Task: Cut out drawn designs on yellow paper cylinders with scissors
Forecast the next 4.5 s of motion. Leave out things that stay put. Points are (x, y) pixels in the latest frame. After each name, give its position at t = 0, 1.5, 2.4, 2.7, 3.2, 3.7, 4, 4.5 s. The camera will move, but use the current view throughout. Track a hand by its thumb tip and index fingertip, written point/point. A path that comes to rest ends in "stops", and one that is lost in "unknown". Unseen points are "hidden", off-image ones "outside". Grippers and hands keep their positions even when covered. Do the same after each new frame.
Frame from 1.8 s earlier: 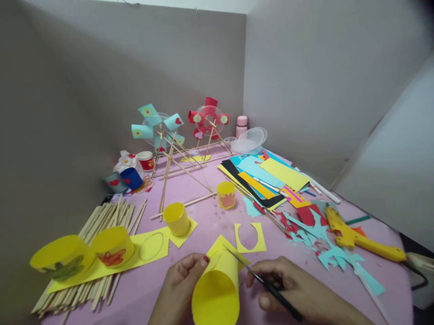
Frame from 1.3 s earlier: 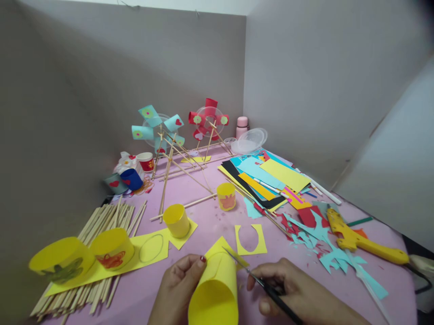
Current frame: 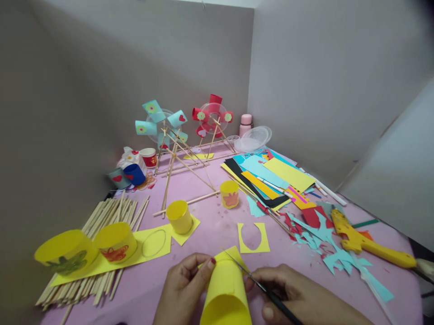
yellow paper cylinder with green drawing: (226, 294) (228, 289) (222, 292) (227, 285) (222, 290) (215, 286) (228, 286) (226, 285)
left hand: (218, 259)/(218, 273) (221, 260)/(224, 275) (220, 261)/(219, 275) (218, 259)/(215, 270) (218, 259)/(218, 271) (210, 256)/(206, 264) (219, 257)/(221, 267) (220, 257)/(217, 272)
right hand: (261, 320)/(246, 301) (263, 312)/(242, 288) (263, 317)/(251, 300) (263, 310)/(245, 289) (271, 323)/(248, 305) (262, 316)/(243, 286) (260, 315)/(239, 293) (258, 313)/(246, 299)

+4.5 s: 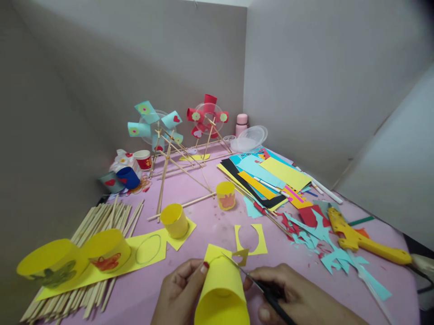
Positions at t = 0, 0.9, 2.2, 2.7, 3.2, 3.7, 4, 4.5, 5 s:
yellow paper cylinder with green drawing: (222, 292) (213, 300) (216, 270) (205, 283) (201, 286) (197, 300) (197, 302) (204, 291) (207, 282)
black-handled scissors: (263, 290) (262, 296) (265, 284) (258, 281) (254, 285) (253, 289) (258, 294) (253, 284) (254, 276)
left hand: (216, 263)/(213, 279) (212, 265)/(212, 278) (206, 255)/(213, 265) (185, 274)/(198, 234) (180, 271)/(201, 239) (184, 270)/(208, 248) (179, 265)/(203, 252) (200, 277)/(208, 243) (207, 277)/(206, 246)
right hand: (255, 322)/(243, 305) outside/(250, 316) (259, 314)/(246, 297) (256, 314)/(243, 293) outside/(236, 298) outside/(239, 304) outside/(243, 309) (255, 318)/(235, 295) (243, 304)/(242, 290)

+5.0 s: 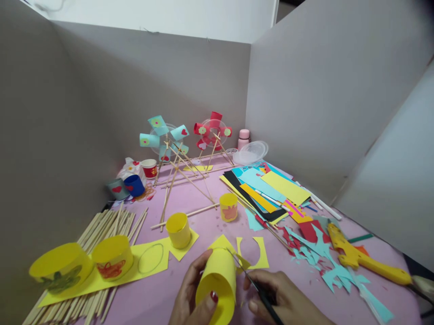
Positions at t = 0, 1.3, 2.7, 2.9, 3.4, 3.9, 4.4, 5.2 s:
yellow paper cylinder with green drawing: (217, 284) (191, 293) (246, 320) (246, 320) (246, 320) (246, 320) (246, 320) (205, 297)
black-handled scissors: (258, 288) (274, 305) (275, 244) (276, 240) (302, 251) (308, 267) (299, 257) (278, 266)
yellow paper offcut with round hole: hidden (199, 244) (261, 224) (227, 200) (253, 222) (275, 241) stops
left hand: (214, 283)/(211, 255) (199, 267)/(195, 267) (260, 228)/(258, 235) (235, 206)/(229, 213) (270, 242)/(262, 232) (285, 266)/(282, 277) (276, 290)/(281, 291) (198, 267)/(196, 253)
right hand: (248, 315)/(246, 303) outside/(256, 321) (291, 260)/(273, 235) (293, 259)/(277, 232) (309, 258)/(300, 239) (309, 263)/(291, 256) (290, 251)/(290, 233) (264, 266)/(260, 253)

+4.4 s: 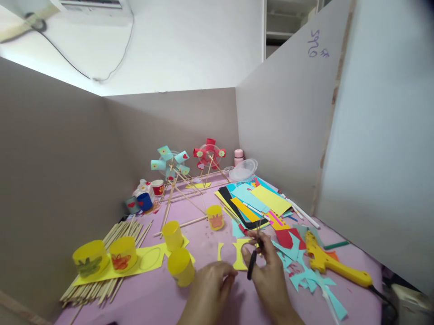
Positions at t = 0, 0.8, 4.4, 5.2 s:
yellow paper cylinder with green drawing: (181, 267) (177, 270) (188, 256) (188, 262)
black-handled scissors: (255, 253) (242, 261) (228, 280) (232, 286)
left hand: (235, 277)/(239, 279) (181, 258)/(183, 252) (181, 277)/(195, 252) (172, 255)/(195, 248)
right hand: (248, 248)/(250, 234) (228, 259)/(232, 253) (212, 291)/(216, 292) (220, 296)/(221, 295)

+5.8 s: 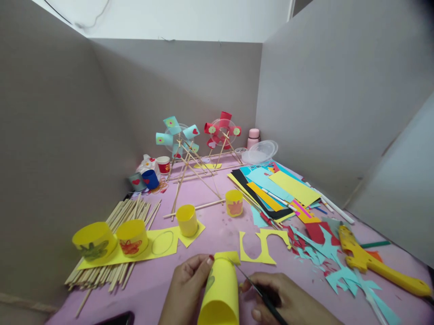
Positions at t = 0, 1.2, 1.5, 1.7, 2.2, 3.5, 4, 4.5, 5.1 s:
yellow paper cylinder with green drawing: (220, 292) (216, 294) (228, 300) (232, 300) (228, 300) (230, 305) (228, 287) (230, 290) (228, 292)
black-handled scissors: (262, 292) (262, 298) (263, 301) (261, 295) (263, 295) (266, 301) (260, 280) (262, 287) (266, 289)
left hand: (220, 256)/(220, 267) (215, 255)/(215, 263) (222, 260)/(225, 279) (227, 267)/(229, 273) (227, 265)/(227, 280) (227, 274)/(227, 285) (220, 301)/(221, 241) (234, 309)/(233, 255) (232, 304)/(223, 249)
right hand: (256, 321)/(241, 298) outside/(248, 312) (248, 320)/(246, 312) outside/(242, 308) (251, 316)/(255, 313) outside/(255, 322) (252, 298)/(252, 301) (253, 308)/(245, 302) (249, 315)/(256, 305)

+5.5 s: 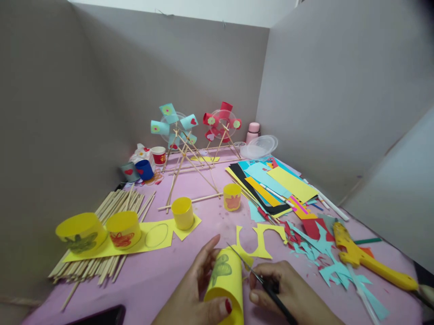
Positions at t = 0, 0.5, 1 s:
black-handled scissors: (263, 283) (262, 275) (265, 269)
left hand: (226, 299)/(216, 239) (225, 288)/(213, 236) (227, 287)/(218, 243)
right hand: (247, 308)/(258, 304) (254, 285)/(242, 280) (253, 277)/(242, 269)

